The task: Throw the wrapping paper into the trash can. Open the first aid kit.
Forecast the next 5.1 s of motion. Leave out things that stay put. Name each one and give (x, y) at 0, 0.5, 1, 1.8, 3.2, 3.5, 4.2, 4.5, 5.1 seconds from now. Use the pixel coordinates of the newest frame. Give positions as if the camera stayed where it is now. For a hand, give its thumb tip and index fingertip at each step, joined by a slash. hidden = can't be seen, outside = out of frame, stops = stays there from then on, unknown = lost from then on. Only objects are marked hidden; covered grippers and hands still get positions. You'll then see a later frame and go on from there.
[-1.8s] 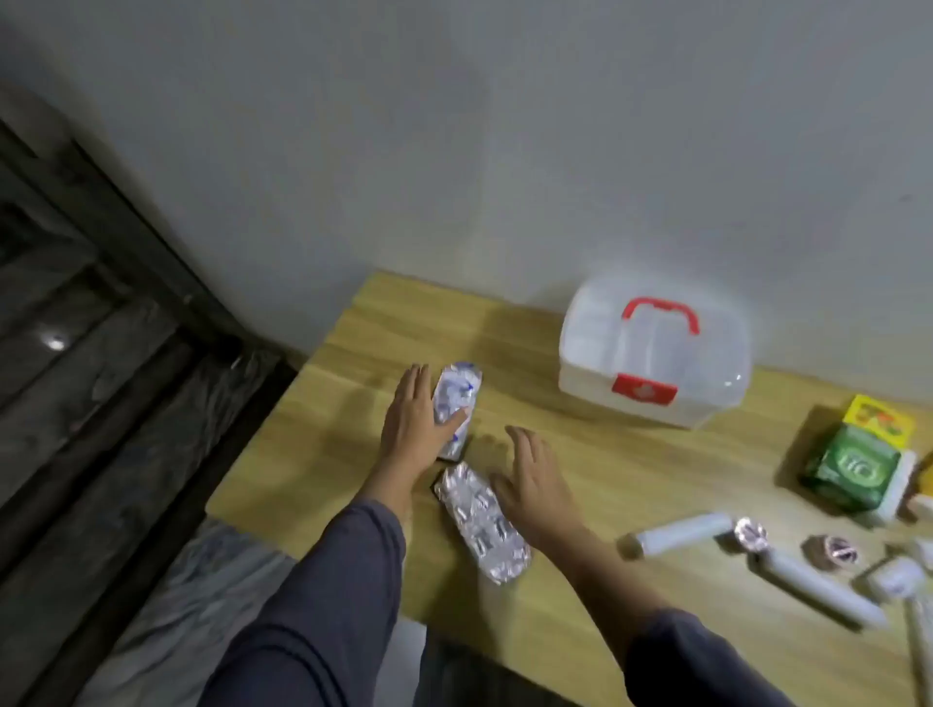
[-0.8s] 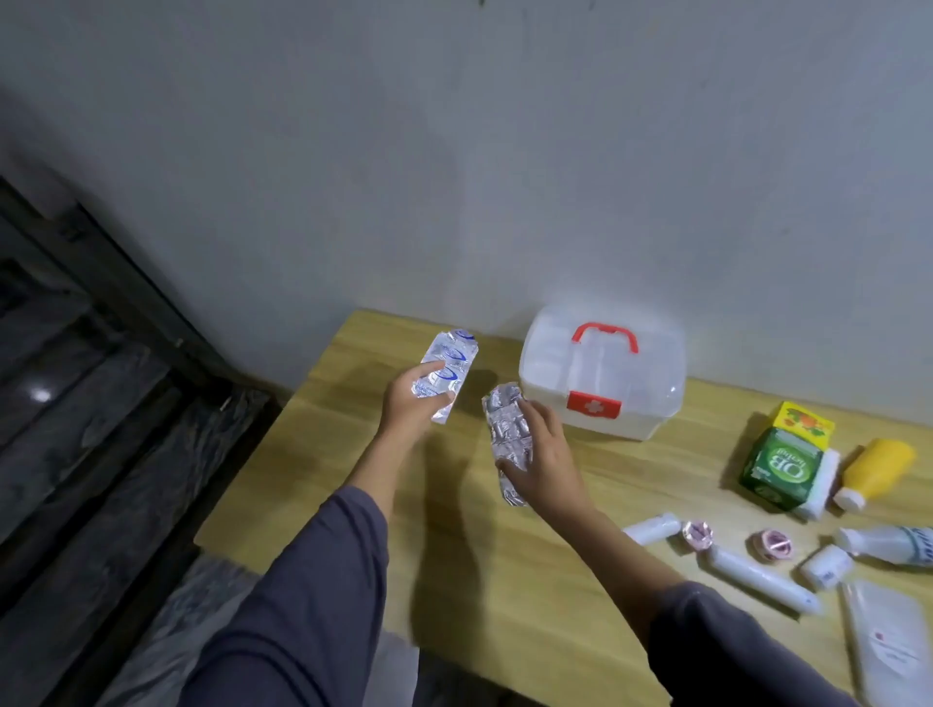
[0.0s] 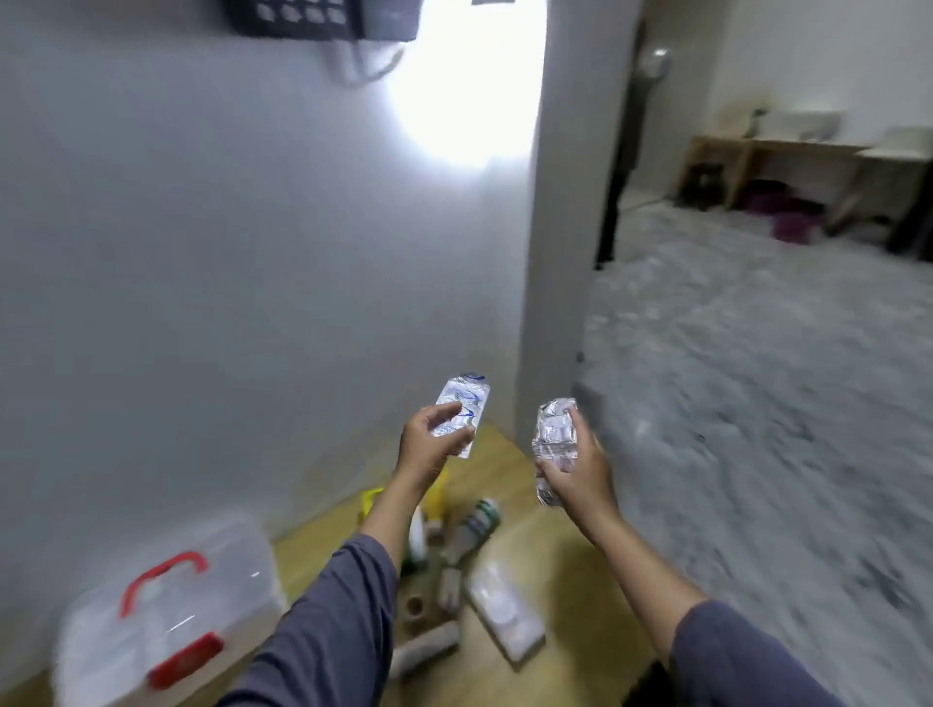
blue-printed foil wrapper: (461, 411) (767, 548) (736, 697) outside hidden hidden hidden hidden hidden
silver foil wrapper: (555, 446) (859, 657) outside outside hidden hidden hidden hidden hidden
first aid kit's clear lid with red handle: (168, 609) (168, 609) (168, 609) (168, 609) (168, 609) (168, 609) (158, 673) outside outside
left hand: (472, 435)/(462, 411) (773, 584)/(760, 554) outside/(735, 697) outside/(735, 685) (320, 584)/(290, 529) (187, 673)/(143, 607) (170, 677)/(132, 615) (188, 693)/(102, 640) (181, 699)/(71, 681)
right hand: (542, 457)/(568, 409) (836, 660)/(886, 632) outside outside (386, 569)/(385, 518) (239, 640)/(229, 581) (196, 677)/(178, 639) (182, 683)/(158, 652) (152, 581)/(142, 550)

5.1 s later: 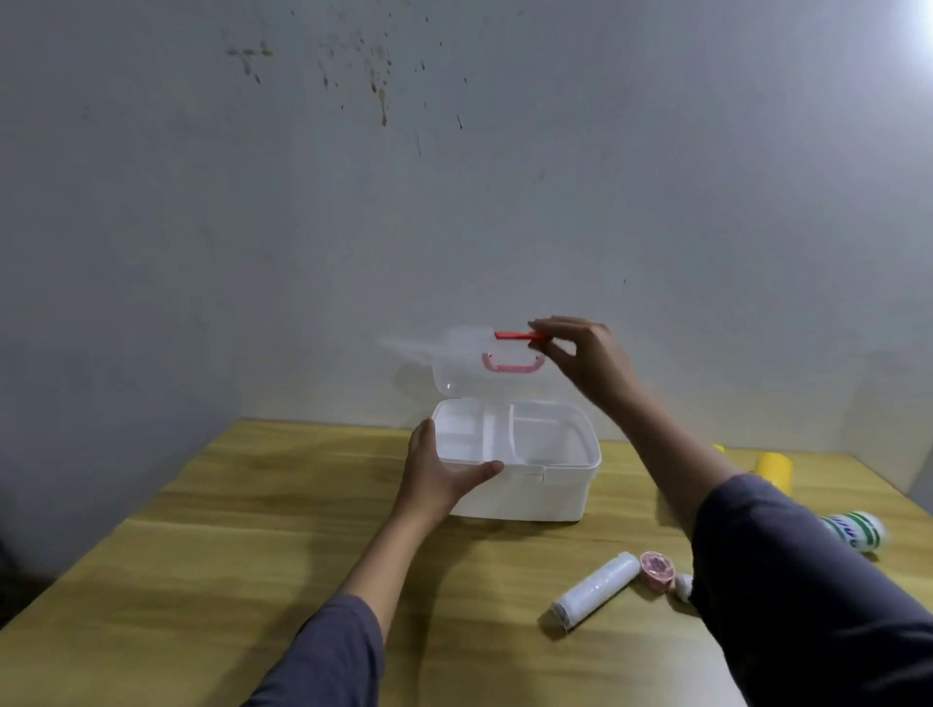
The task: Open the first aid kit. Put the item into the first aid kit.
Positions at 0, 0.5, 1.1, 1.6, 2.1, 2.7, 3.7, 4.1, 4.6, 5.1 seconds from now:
green and yellow medicine box: (708, 480) (708, 480) (708, 480) (681, 458) (581, 437) (540, 451) (526, 464) (521, 464) (534, 470) (534, 470)
left hand: (499, 462)/(435, 410) (494, 467)/(440, 412) (485, 476)/(431, 423) (493, 479)/(443, 425) (478, 485)/(431, 434) (489, 479)/(444, 426) (488, 478)/(444, 427) (488, 479)/(445, 429) (496, 477)/(437, 433) (494, 474)/(435, 435)
right hand: (533, 343)/(530, 323) (580, 353)/(573, 345) (642, 425)/(662, 413) (662, 483)/(698, 456) (594, 459)/(599, 409) (550, 462)/(532, 415) (539, 472)/(533, 456) (528, 471)/(521, 459) (686, 487)/(680, 463) (865, 635)/(914, 632)

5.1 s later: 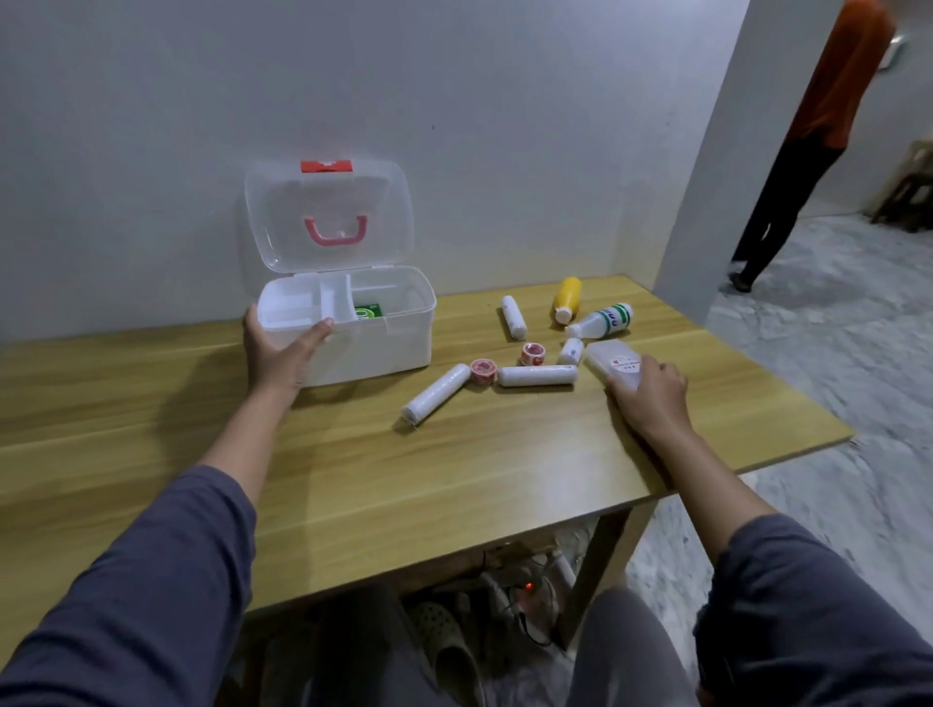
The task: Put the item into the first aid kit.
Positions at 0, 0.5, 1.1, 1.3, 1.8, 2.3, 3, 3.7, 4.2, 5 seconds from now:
flat clear plastic packet: (617, 364) (442, 255) (366, 287) (366, 293) (366, 297) stops
white bottle with green label: (602, 322) (602, 322) (602, 322) (602, 322) (602, 322) (602, 322) (602, 322) (600, 317) (597, 320) (418, 237)
right hand: (614, 372)/(643, 364) (450, 289)/(462, 251) (367, 320)/(362, 285) (373, 320)/(366, 286) (364, 317)/(360, 289) (362, 313)/(365, 292) (568, 335)/(564, 322) (572, 322)/(565, 312) (595, 277)/(595, 274) (417, 213)/(420, 189)

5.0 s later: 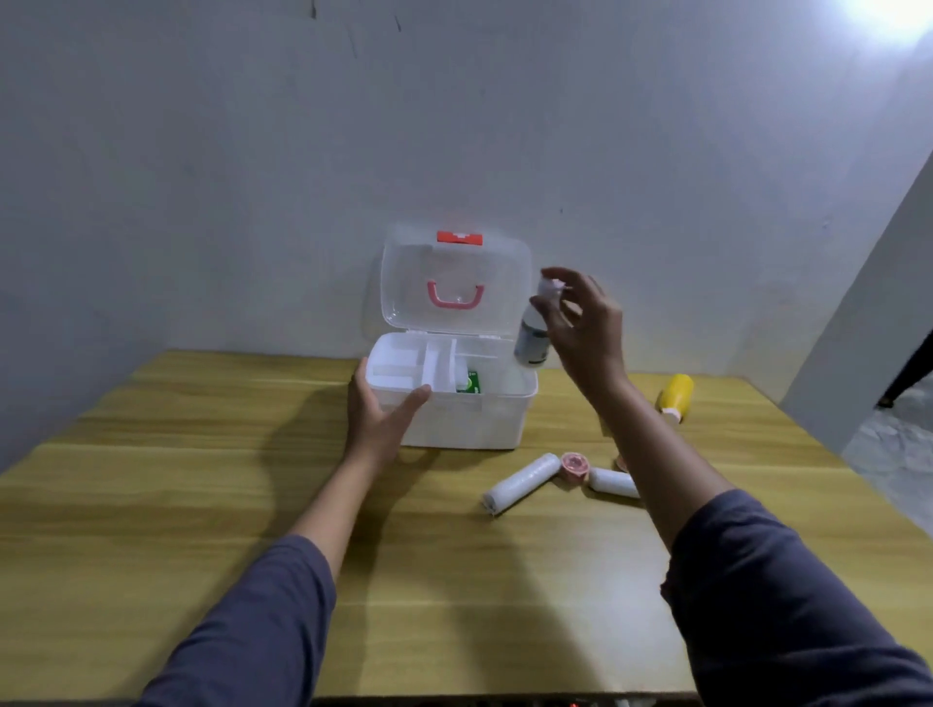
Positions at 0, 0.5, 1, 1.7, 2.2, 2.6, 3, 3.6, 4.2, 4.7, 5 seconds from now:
white bottle with green label: (536, 327) (475, 376) stops
yellow bottle with white cap: (675, 396) (675, 396) (670, 386) (664, 371) (544, 336) (507, 380) stops
white bandage roll: (611, 403) (611, 403) (611, 403) (611, 403) (611, 403) (611, 403) (611, 403) (611, 403) (588, 396) (538, 456) (494, 486)
white bandage roll: (520, 483) (520, 483) (520, 483) (520, 483) (520, 483) (520, 483) (520, 483) (520, 483) (520, 483) (520, 483) (498, 503)
left hand: (434, 386)/(374, 356) (434, 392)/(380, 347) (432, 390)/(385, 345) (436, 391)/(384, 343) (439, 389)/(383, 343) (440, 390)/(387, 344) (439, 390)/(390, 348) (438, 389)/(392, 346) (436, 389)/(381, 344) stops
right hand: (537, 299)/(544, 276) (468, 369)/(469, 352) (639, 375)/(656, 368) (665, 382)/(678, 380) (553, 341)/(553, 313) (512, 385)/(496, 369) (493, 381)/(488, 367) (504, 365)/(503, 354) (574, 406)/(589, 389) (531, 461)/(528, 447) (489, 520)/(483, 475)

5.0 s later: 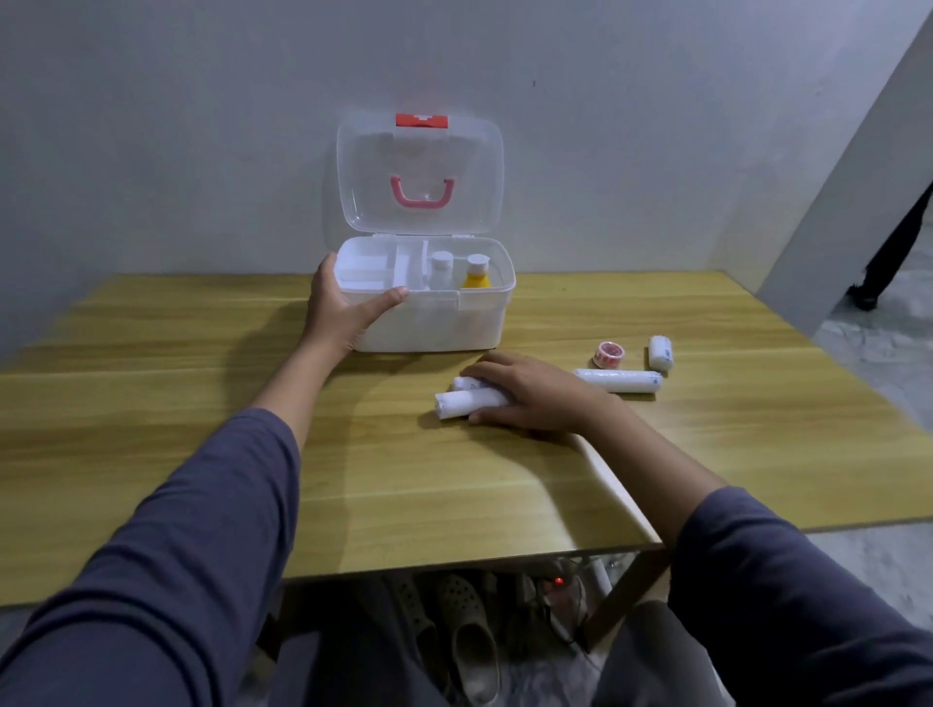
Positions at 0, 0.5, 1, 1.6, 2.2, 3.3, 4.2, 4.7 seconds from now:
white bandage roll: (474, 383) (527, 219) (480, 221) (460, 257) stops
white bandage roll: (478, 401) (544, 191) (483, 214) (499, 272) stops
white bandage roll: (618, 380) (618, 380) (618, 380) (618, 380) (620, 393) (404, 192) (382, 211) (403, 265)
short white gauze roll: (660, 353) (660, 353) (660, 353) (660, 353) (646, 361) hidden (367, 283) (367, 283)
right hand: (469, 415)/(462, 375) (526, 197)/(537, 176) (465, 227)/(477, 209) (520, 239)/(517, 228) (633, 353)/(629, 357) (415, 224)/(416, 219) (393, 199)/(402, 223) (399, 264)/(400, 244)

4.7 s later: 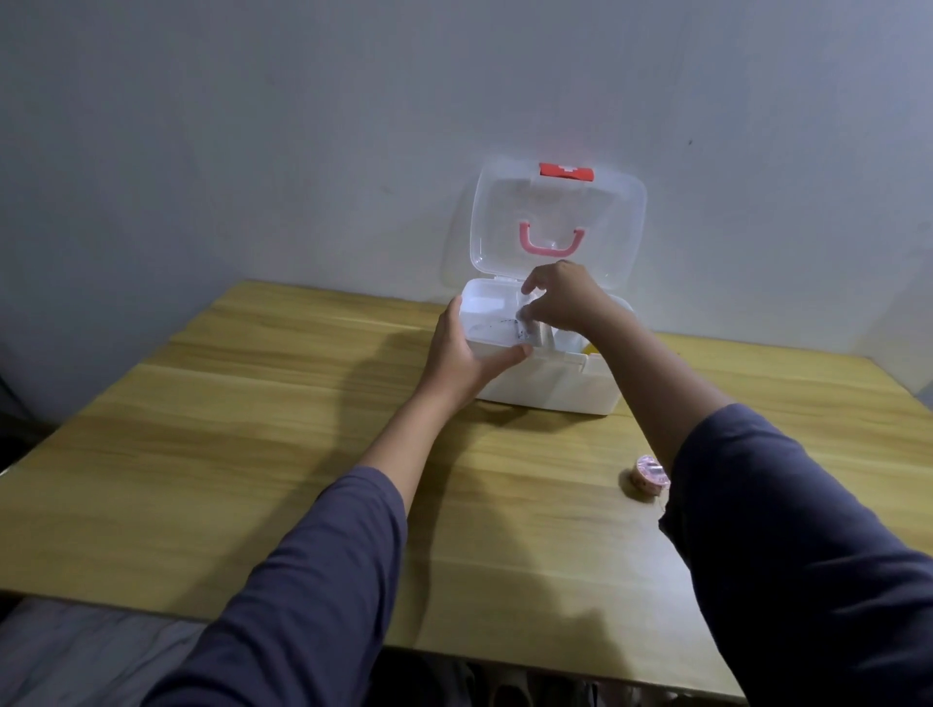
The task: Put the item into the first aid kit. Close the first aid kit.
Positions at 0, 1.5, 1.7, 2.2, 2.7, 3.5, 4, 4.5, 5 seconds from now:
pink medical tape roll: (649, 475) (608, 456) (621, 361) (558, 327) (509, 301) (502, 303) stops
left hand: (526, 346)/(464, 293) (539, 349)/(468, 297) (532, 348)/(466, 295) (526, 349)/(468, 296) (526, 348)/(483, 305) (528, 344)/(477, 294) stops
right hand: (522, 313)/(523, 291) (586, 469)/(590, 449) (595, 372)/(600, 352) (472, 290)/(483, 286) (504, 309)/(498, 297) (489, 306)/(509, 299) (500, 305)/(514, 308) (537, 217)/(542, 203) (570, 167)/(571, 157)

